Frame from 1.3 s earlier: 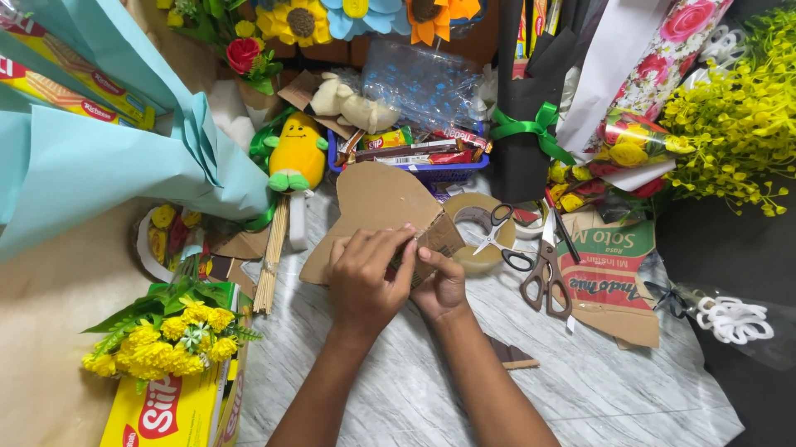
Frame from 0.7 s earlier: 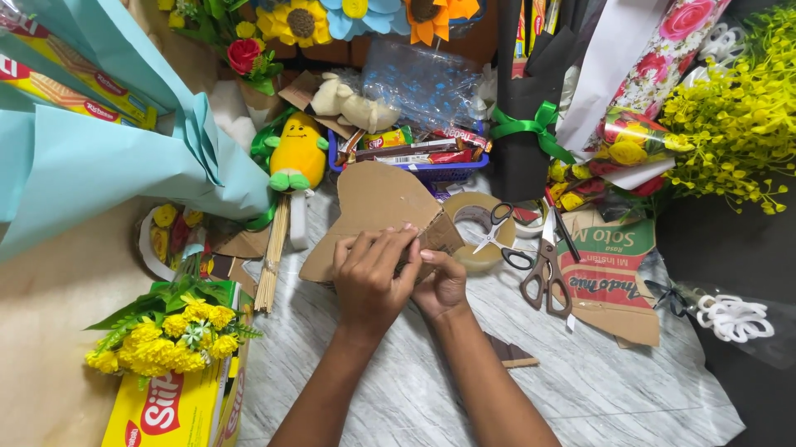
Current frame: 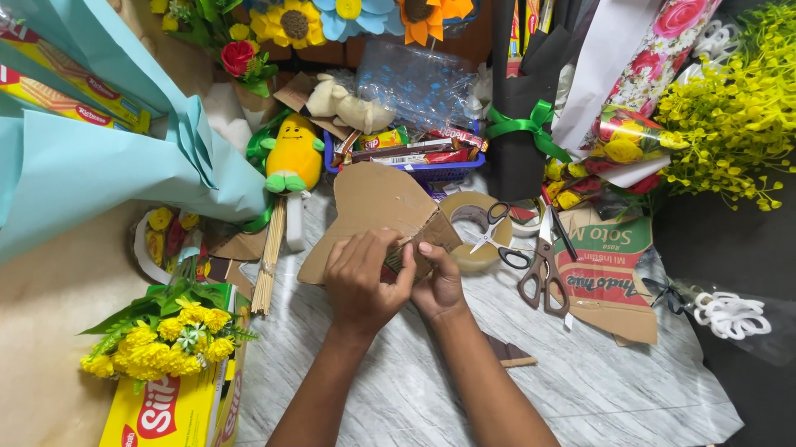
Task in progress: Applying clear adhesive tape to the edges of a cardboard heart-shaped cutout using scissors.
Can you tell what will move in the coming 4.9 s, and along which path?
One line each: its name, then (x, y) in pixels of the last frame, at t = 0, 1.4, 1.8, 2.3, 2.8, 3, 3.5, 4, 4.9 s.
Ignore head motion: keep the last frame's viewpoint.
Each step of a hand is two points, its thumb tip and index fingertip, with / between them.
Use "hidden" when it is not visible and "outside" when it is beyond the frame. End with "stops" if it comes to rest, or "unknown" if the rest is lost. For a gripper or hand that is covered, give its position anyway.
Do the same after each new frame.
left hand: (407, 247)/(405, 236) (411, 247)/(409, 237) (409, 242)/(410, 239) (408, 246)/(415, 231) (405, 247)/(419, 234) (402, 248)/(421, 234) (404, 263)/(427, 236) (405, 267)/(428, 231) (401, 254)/(422, 230)
right hand: (423, 244)/(414, 225) (419, 250)/(407, 238) (416, 251)/(403, 240) (425, 248)/(409, 235) (429, 247)/(413, 229) (425, 248)/(412, 229) (426, 252)/(416, 228) (426, 250)/(412, 226) (425, 246)/(410, 226)

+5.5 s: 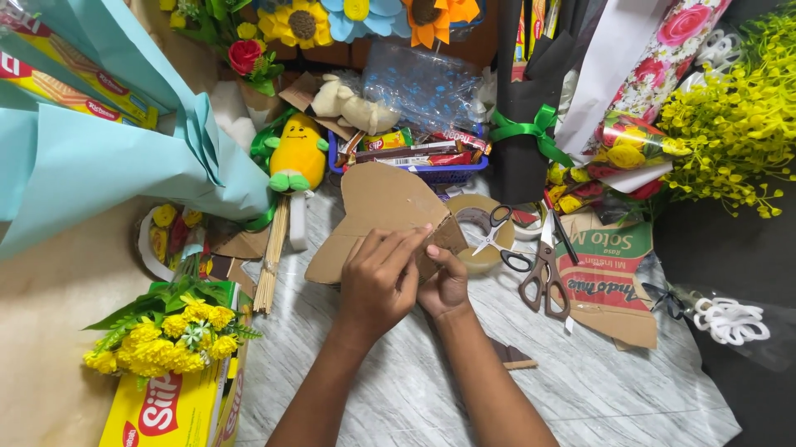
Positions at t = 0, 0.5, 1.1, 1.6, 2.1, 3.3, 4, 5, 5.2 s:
heart-shaped cardboard box: (384, 220) (383, 218) (383, 218) (385, 216) (393, 228) (347, 191) (403, 195) (371, 228) (373, 224)
left hand: (411, 255)/(431, 230) (410, 256)/(415, 219) (413, 256)/(413, 226) (414, 257)/(414, 223) (318, 219)/(322, 204) (288, 194)/(318, 185) (312, 213)/(317, 201) (319, 241)/(292, 226) (321, 242)/(290, 220)
right hand: (431, 250)/(419, 231) (429, 245)/(415, 221) (429, 246)/(421, 220) (430, 250)/(423, 227) (445, 245)/(435, 219) (439, 230)/(416, 215) (458, 221)/(451, 199) (402, 241)/(432, 206) (411, 231)/(426, 214)

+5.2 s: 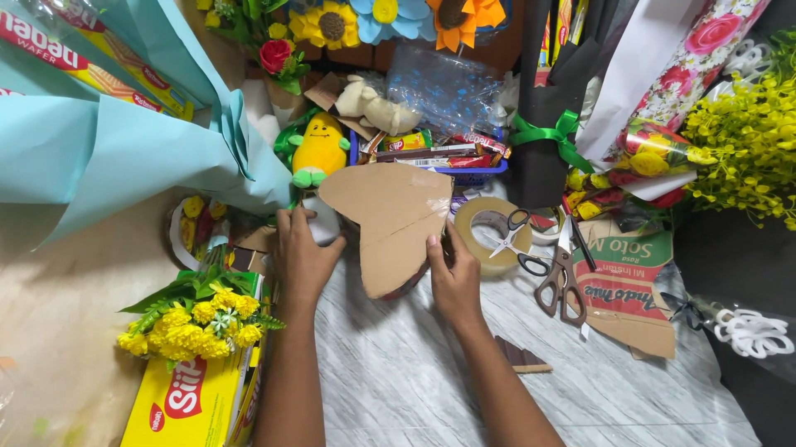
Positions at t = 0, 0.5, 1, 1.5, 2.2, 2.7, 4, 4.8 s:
small black-handled scissors: (515, 243) (515, 243) (515, 243) (515, 243) (515, 243) (515, 243) (539, 247) hidden
left hand: (341, 240)/(311, 218) (383, 245)/(376, 195) (409, 249)/(408, 215) (396, 239)/(409, 210) (484, 295)/(473, 269) (472, 272)/(467, 273) (470, 276)/(469, 278) (469, 279)/(469, 280)
right hand: (431, 233)/(446, 216) (415, 251)/(438, 223) (485, 228)/(493, 213) (492, 268)/(479, 251) (495, 276)/(488, 253) (490, 275)/(498, 248) (525, 264)/(536, 249) (524, 278)/(521, 245)

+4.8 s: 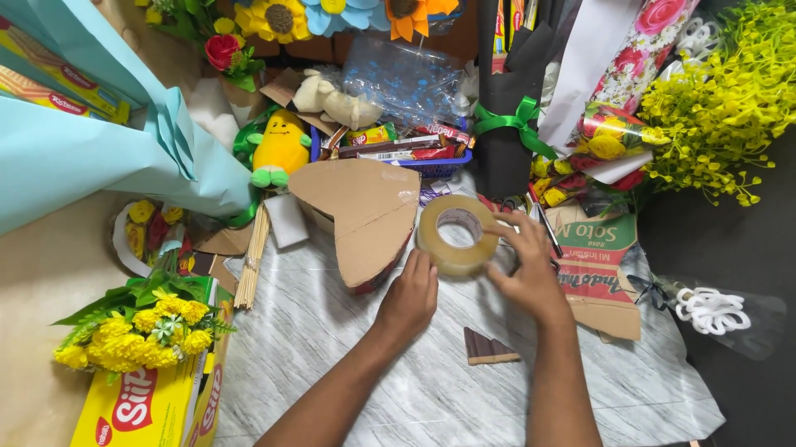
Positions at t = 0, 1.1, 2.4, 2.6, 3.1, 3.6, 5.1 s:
roll of clear tape: (456, 235) (456, 242) (459, 243) (459, 243) (470, 260) (468, 259) (468, 251)
left hand: (433, 270)/(433, 271) (444, 269)/(441, 273) (440, 270)/(453, 260) (440, 267)/(452, 260) (435, 273)/(449, 252) (459, 259)/(442, 224) (446, 241)/(457, 231)
right hand: (488, 266)/(482, 233) (454, 282)/(456, 242) (455, 280)/(461, 239) (456, 278)/(462, 238) (465, 277)/(475, 238) (457, 275)/(471, 237) (462, 268)/(478, 228)

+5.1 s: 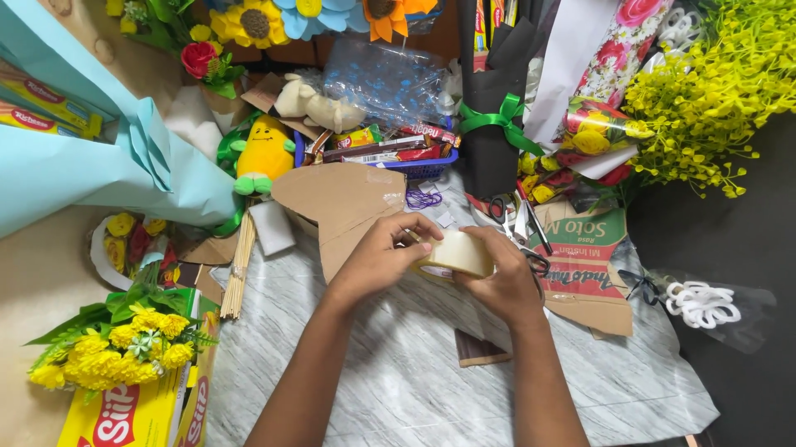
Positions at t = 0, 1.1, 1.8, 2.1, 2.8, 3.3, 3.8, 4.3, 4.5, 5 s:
roll of clear tape: (454, 255) (462, 250) (466, 250) (467, 250) (475, 242) (481, 240) (481, 242) (481, 242) (483, 241) (479, 258)
left hand: (429, 246)/(440, 234) (443, 246)/(446, 224) (441, 246)/(443, 231) (442, 245)/(444, 231) (440, 242)/(442, 225) (436, 242)/(445, 231) (434, 243)/(443, 227) (434, 239)/(445, 225) (446, 245)/(447, 227) (433, 253)/(450, 243)
right hand: (448, 272)/(462, 231) (469, 245)/(482, 220) (470, 248)/(492, 213) (477, 246)/(492, 221) (485, 237)/(507, 211) (490, 232)/(517, 209) (488, 234)/(513, 214) (492, 236)/(515, 220) (494, 236)/(516, 219) (497, 255)/(503, 234)

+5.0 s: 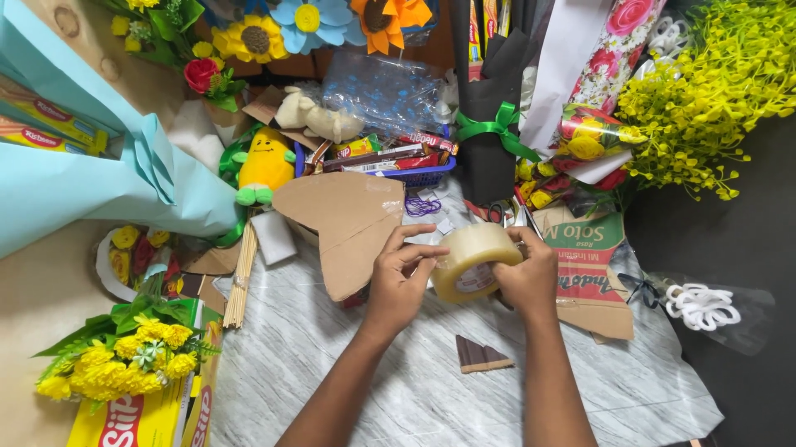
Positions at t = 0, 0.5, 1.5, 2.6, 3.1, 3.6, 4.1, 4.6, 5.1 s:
roll of clear tape: (476, 262) (476, 271) (475, 270) (473, 276) (473, 277) (477, 264) (485, 258) (490, 252) (490, 246)
left hand: (430, 258)/(447, 248) (432, 258)/(445, 241) (437, 250)/(445, 233) (430, 251)/(430, 254) (438, 256)/(431, 255) (432, 249)/(433, 238) (431, 248)/(441, 242) (422, 248)/(439, 240) (431, 245)/(440, 230)
right hand: (495, 259)/(500, 239) (489, 265)/(492, 249) (490, 260)/(492, 248) (480, 262)/(480, 252) (477, 263)/(479, 250) (492, 256)/(494, 242) (501, 251)/(510, 231) (508, 248)/(523, 226) (502, 242)/(528, 227)

